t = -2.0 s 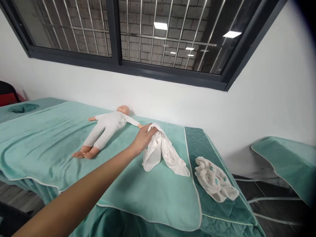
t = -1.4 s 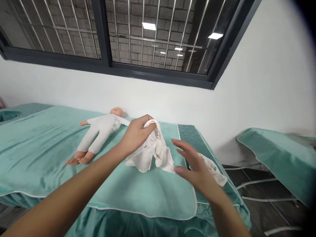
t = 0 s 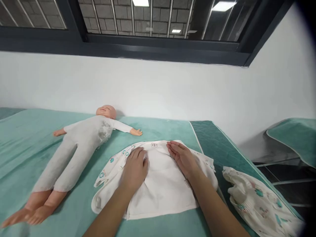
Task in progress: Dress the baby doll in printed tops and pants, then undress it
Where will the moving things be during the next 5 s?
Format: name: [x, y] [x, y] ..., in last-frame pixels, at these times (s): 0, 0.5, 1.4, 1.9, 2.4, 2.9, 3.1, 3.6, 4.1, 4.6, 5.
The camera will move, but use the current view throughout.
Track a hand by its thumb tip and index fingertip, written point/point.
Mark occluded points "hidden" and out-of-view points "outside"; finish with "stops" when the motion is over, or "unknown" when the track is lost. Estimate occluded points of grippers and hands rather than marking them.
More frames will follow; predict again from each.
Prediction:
white printed baby top: [158, 179] [160, 181] [162, 178] [166, 169] [165, 168] [163, 170] [160, 170] [160, 171] [162, 169] stops
left hand: [146, 158]/[148, 153] [144, 158]/[147, 154] [150, 152]/[147, 141] [160, 144]/[155, 136] [159, 145]/[154, 137] [139, 158]/[142, 150] [113, 163]/[111, 156] [103, 159]/[110, 155] [111, 155]/[113, 152] [119, 152]/[120, 153] [118, 151]/[119, 153]
right hand: [173, 144]/[172, 142] [174, 146]/[173, 148] [197, 149]/[196, 149] [191, 147]/[187, 143] [167, 147]/[168, 140] [166, 149]/[168, 141] [162, 154]/[159, 147] [150, 164]/[150, 152] [145, 152]/[145, 145] [139, 152]/[136, 142] [177, 150]/[174, 142]

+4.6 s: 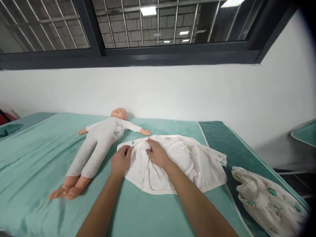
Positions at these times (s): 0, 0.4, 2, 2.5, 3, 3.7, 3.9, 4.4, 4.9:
white printed baby top: [171, 165] [169, 165] [151, 164] [151, 164] [151, 164] [152, 168] [151, 168] [154, 166] [152, 166]
baby doll: [104, 135] [104, 135] [104, 137] [171, 151] [176, 155] [174, 155] [174, 154] [177, 154] [178, 156]
left hand: [130, 147]/[131, 149] [130, 147]/[131, 149] [96, 138]/[104, 143] [161, 158]/[160, 148] [159, 151]/[165, 155] [151, 149]/[153, 147] [148, 148]/[149, 146] [141, 143]/[143, 145] [135, 142]/[136, 142]
right hand: [148, 149]/[145, 140] [183, 147]/[180, 140] unknown

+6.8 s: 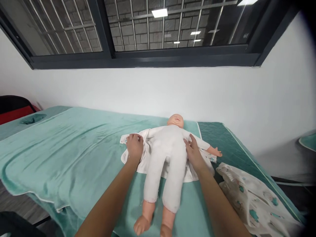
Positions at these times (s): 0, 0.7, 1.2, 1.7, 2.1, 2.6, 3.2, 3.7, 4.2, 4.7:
white printed baby top: [146, 153] [142, 152] [146, 142] [148, 151] [150, 144] [154, 144] [157, 143] [156, 144] [161, 141] [178, 157]
left hand: [141, 138]/[141, 138] [149, 131]/[150, 132] [165, 142]/[168, 144] [160, 136]/[156, 139] [167, 128]/[166, 133] [157, 158]/[155, 151] [162, 149]/[165, 152] [186, 132]/[183, 128] [193, 139]/[195, 137] [190, 137]/[191, 133]
right hand: [185, 140]/[190, 134] [178, 140]/[181, 133] [179, 140]/[182, 133] [178, 140]/[182, 133] [178, 141]/[182, 133] [179, 141]/[182, 134] [179, 141]/[181, 134] [176, 142]/[174, 134] [180, 150]/[174, 142] [191, 146]/[194, 147]

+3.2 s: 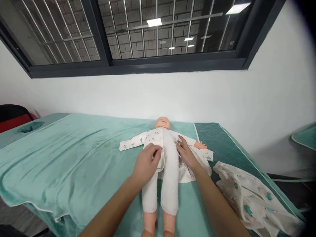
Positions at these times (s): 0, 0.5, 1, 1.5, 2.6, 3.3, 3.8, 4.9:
white printed baby top: [155, 145] [155, 147] [159, 143] [177, 159] [178, 154] [175, 150] [162, 151] [160, 149]
baby doll: [163, 154] [163, 151] [161, 152] [160, 151] [157, 151] [158, 151] [159, 157] [159, 157]
left hand: [160, 150]/[163, 153] [183, 134]/[180, 130] [190, 140]/[192, 138] [187, 139]/[188, 134] [181, 139]/[182, 138] [178, 138]/[178, 137] [173, 137]/[177, 130] [155, 129]/[161, 125]
right hand: [176, 142]/[178, 136] [174, 144]/[172, 136] [177, 151]/[172, 143] [188, 147]/[191, 148] [211, 134]/[211, 139] [186, 145]/[183, 132] [174, 158]/[170, 141] [173, 159]/[171, 153]

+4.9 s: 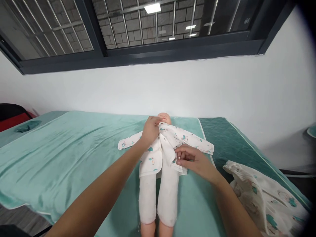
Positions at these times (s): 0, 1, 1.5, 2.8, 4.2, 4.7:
white printed baby top: [162, 149] [161, 149] [161, 150] [163, 143] [163, 140] [161, 138]
baby doll: [161, 155] [161, 155] [161, 155] [162, 151] [161, 147] [161, 147]
left hand: [156, 126]/[163, 122] [138, 161]/[143, 152] [137, 160]/[142, 156] [147, 134]/[148, 137] [135, 134]/[133, 129] [146, 134]/[146, 134]
right hand: [178, 161]/[175, 153] [183, 174]/[177, 163] [191, 178]/[183, 164] [185, 134]/[183, 134] [180, 145]/[181, 141] [164, 148]/[160, 141]

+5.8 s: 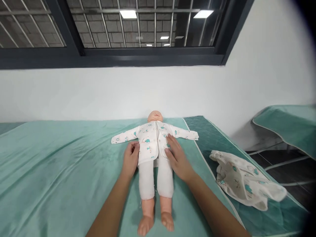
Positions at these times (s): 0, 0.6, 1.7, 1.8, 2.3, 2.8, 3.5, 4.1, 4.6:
white printed baby top: [155, 140] [155, 140] [156, 150] [156, 152] [150, 175] stops
white printed baby pants: [243, 179] [243, 179] [243, 179] [243, 179] [243, 179] [229, 207] outside outside [160, 225]
left hand: [139, 144]/[140, 145] [142, 168]/[141, 159] [138, 169]/[138, 170] [136, 170]/[137, 172] [136, 170]/[135, 164] outside/[179, 220] [169, 204]/[173, 191] unknown
right hand: [166, 151]/[165, 138] [249, 200]/[244, 185] [179, 162]/[179, 154] [183, 163]/[183, 155] [205, 182]/[203, 177] [229, 215]/[230, 217] outside/[192, 223] unknown

